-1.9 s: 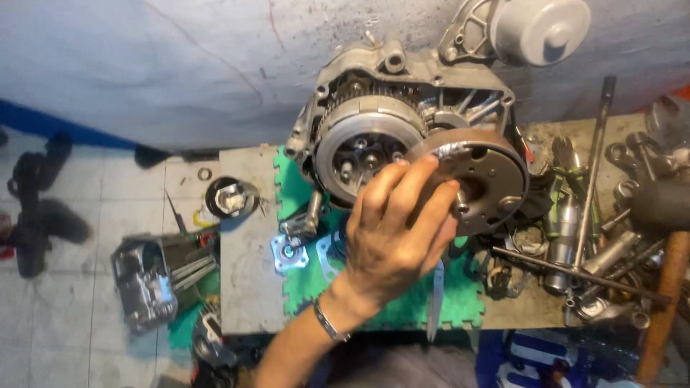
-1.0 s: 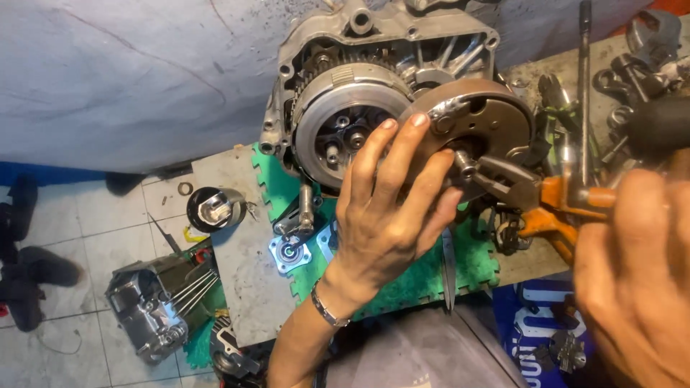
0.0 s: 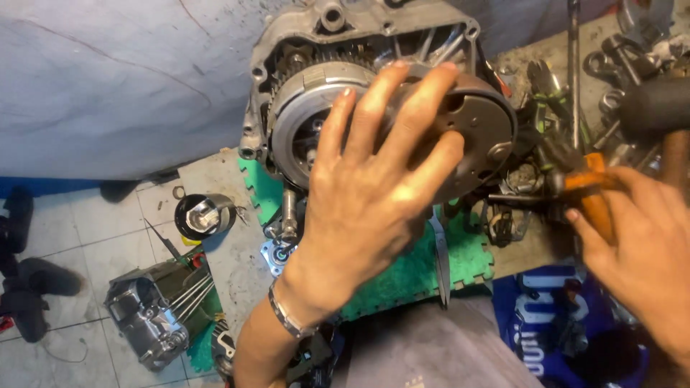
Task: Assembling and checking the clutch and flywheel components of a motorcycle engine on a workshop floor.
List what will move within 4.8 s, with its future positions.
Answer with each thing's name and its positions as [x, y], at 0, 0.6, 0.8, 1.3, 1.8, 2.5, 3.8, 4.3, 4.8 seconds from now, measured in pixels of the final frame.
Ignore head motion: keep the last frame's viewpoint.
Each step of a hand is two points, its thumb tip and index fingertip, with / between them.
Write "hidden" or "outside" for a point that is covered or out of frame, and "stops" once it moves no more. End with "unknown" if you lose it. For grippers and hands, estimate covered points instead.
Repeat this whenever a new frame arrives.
round brown metal clutch drum: [448, 138] [437, 142] [464, 147] [468, 146] [460, 146] [453, 147] [441, 137] stops
orange-handled locking pliers: [589, 189] [595, 157] [578, 163] [555, 167] hidden hidden hidden hidden hidden
left hand: [433, 158]/[452, 139] [437, 184]/[414, 165] [421, 187]/[426, 162] [440, 184]/[454, 139] [459, 166]/[450, 143] [427, 170]/[425, 153] [413, 170]/[425, 148] [422, 172]/[426, 138] [423, 167]/[419, 144]
right hand: [574, 210]/[590, 184] [575, 180]/[594, 163] [568, 189]/[587, 178] [543, 195]/[574, 164] [492, 170]/[497, 154] [492, 157]/[480, 126] [476, 165]/[480, 137] [467, 161]/[457, 131] [474, 145]/[473, 120]

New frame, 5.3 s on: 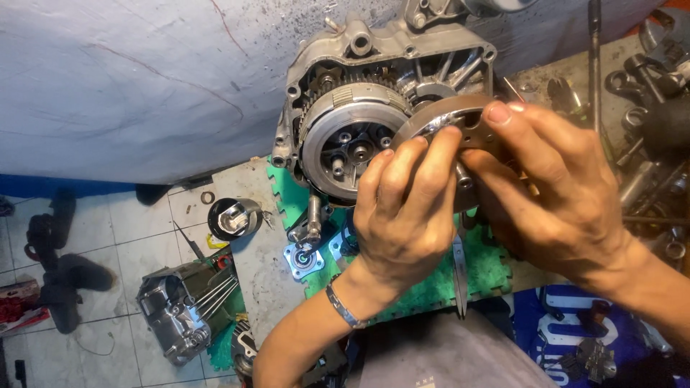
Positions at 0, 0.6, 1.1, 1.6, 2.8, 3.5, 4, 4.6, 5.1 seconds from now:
round brown metal clutch drum: [457, 157] [459, 153] [471, 152] [469, 156] [470, 157] [472, 158] [467, 160] stops
left hand: [438, 175]/[444, 155] [454, 194]/[444, 167] [457, 163]/[455, 152] [443, 169]/[442, 168] [450, 196]/[443, 171] [459, 188]/[464, 154] [456, 198]/[449, 175] [451, 183]/[439, 175] [439, 168]/[437, 157]
right hand: [478, 175]/[474, 151] [475, 182]/[479, 144] [472, 208]/[482, 182] [475, 179]/[485, 159] [475, 187]/[490, 171] [481, 181]/[496, 175] [484, 182]/[499, 166] [481, 182]/[487, 154] [487, 169]/[489, 142]

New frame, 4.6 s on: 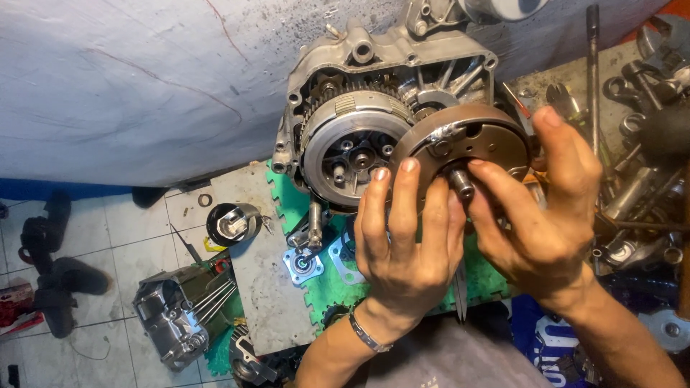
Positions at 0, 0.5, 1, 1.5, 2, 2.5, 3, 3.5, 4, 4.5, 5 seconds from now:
left hand: [447, 191]/[434, 183] [434, 178]/[432, 166] [431, 182]/[441, 158] [436, 185]/[433, 170] [438, 185]/[435, 175] [446, 200]/[437, 180] [445, 189]/[430, 176] [444, 190]/[435, 174] [411, 207]/[398, 203] [431, 202]/[416, 190] [440, 190]/[436, 169]
right hand: [476, 189]/[482, 162] [482, 177]/[484, 151] [489, 169]/[494, 158] [485, 189]/[489, 157] [481, 184]/[484, 158] [478, 195]/[473, 162] [473, 182]/[479, 167] [477, 185]/[481, 160] [477, 179]/[472, 150] [476, 195]/[461, 170] [468, 186]/[465, 144]

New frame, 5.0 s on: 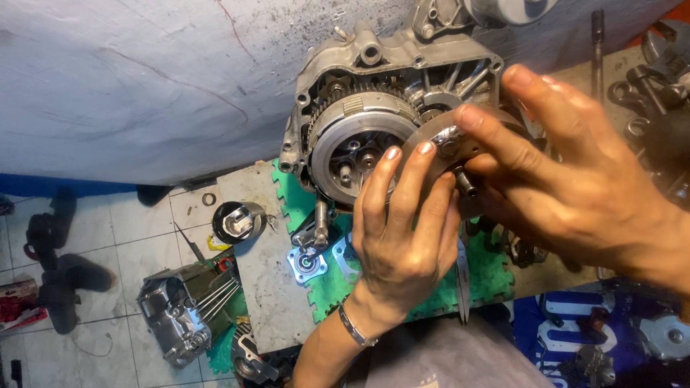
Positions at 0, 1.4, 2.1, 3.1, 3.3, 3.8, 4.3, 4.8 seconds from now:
left hand: [451, 192]/[448, 172] [430, 221]/[432, 192] [443, 200]/[446, 176] [454, 198]/[445, 186] [457, 200]/[449, 186] [469, 210]/[448, 178] [474, 206]/[445, 177] [474, 206]/[448, 174]
right hand: [478, 189]/[476, 148] [491, 198]/[464, 164] [485, 194]/[487, 142] [487, 182]/[495, 163] [502, 175]/[507, 157] [491, 183]/[497, 160] [485, 189]/[501, 172] [491, 198]/[498, 180]

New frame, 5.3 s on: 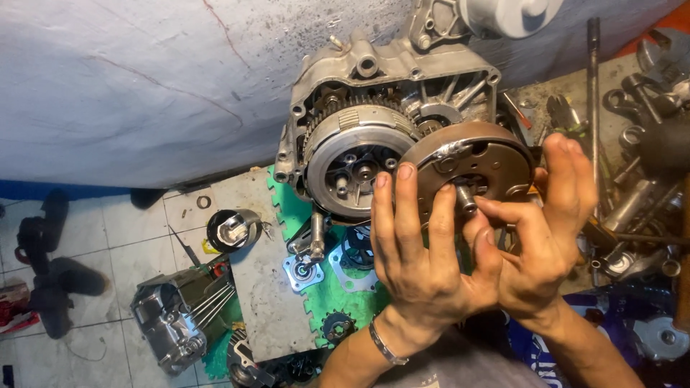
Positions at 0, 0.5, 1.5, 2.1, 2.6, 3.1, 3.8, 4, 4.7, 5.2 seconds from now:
left hand: [483, 227]/[440, 186] [485, 225]/[451, 184] [468, 219]/[449, 183] [447, 209]/[436, 188] [465, 211]/[438, 187] [469, 206]/[434, 187] [449, 206]/[439, 190] [447, 205]/[437, 191] [439, 200]/[435, 188] [441, 201]/[433, 187]
right hand: [478, 213]/[485, 201] [470, 214]/[488, 198] [493, 187]/[502, 178] [486, 198]/[480, 171] [471, 200]/[479, 176] [491, 204]/[478, 180] [475, 208]/[483, 182] [477, 204]/[485, 183] [473, 210]/[482, 175] [478, 205]/[478, 177]

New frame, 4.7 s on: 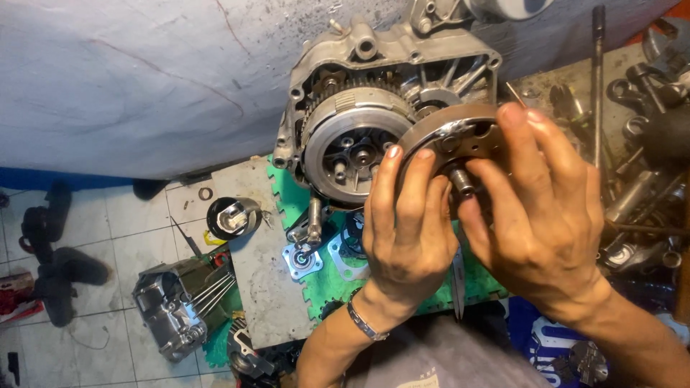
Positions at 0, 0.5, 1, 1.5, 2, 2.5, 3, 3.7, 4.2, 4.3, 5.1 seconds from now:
round brown metal clutch drum: [461, 165] [458, 173] [464, 171] [477, 166] [478, 159] [471, 164] [468, 167] [468, 165] [467, 163] [467, 165] [461, 165]
orange-handled locking pliers: [584, 199] [584, 199] [584, 199] [559, 193] [546, 206] [538, 203] [526, 202] hidden hidden hidden hidden
left hand: [437, 182]/[433, 169] [440, 183]/[431, 169] [458, 199]/[448, 177] [456, 175]/[455, 162] [467, 180]/[451, 159] [452, 183]/[447, 157] [456, 181]/[449, 164] [457, 186]/[447, 163] [458, 185]/[449, 162] [458, 185]/[449, 162] [453, 196]/[436, 195]
right hand: [472, 193]/[481, 157] [477, 188]/[477, 160] [613, 186]/[627, 181] [524, 218]/[557, 171] [513, 237]/[529, 202] [509, 229]/[527, 198] [503, 232]/[517, 199] [483, 185]/[495, 122] [489, 191]/[493, 166] [490, 186]/[492, 167] [482, 188]/[488, 162]

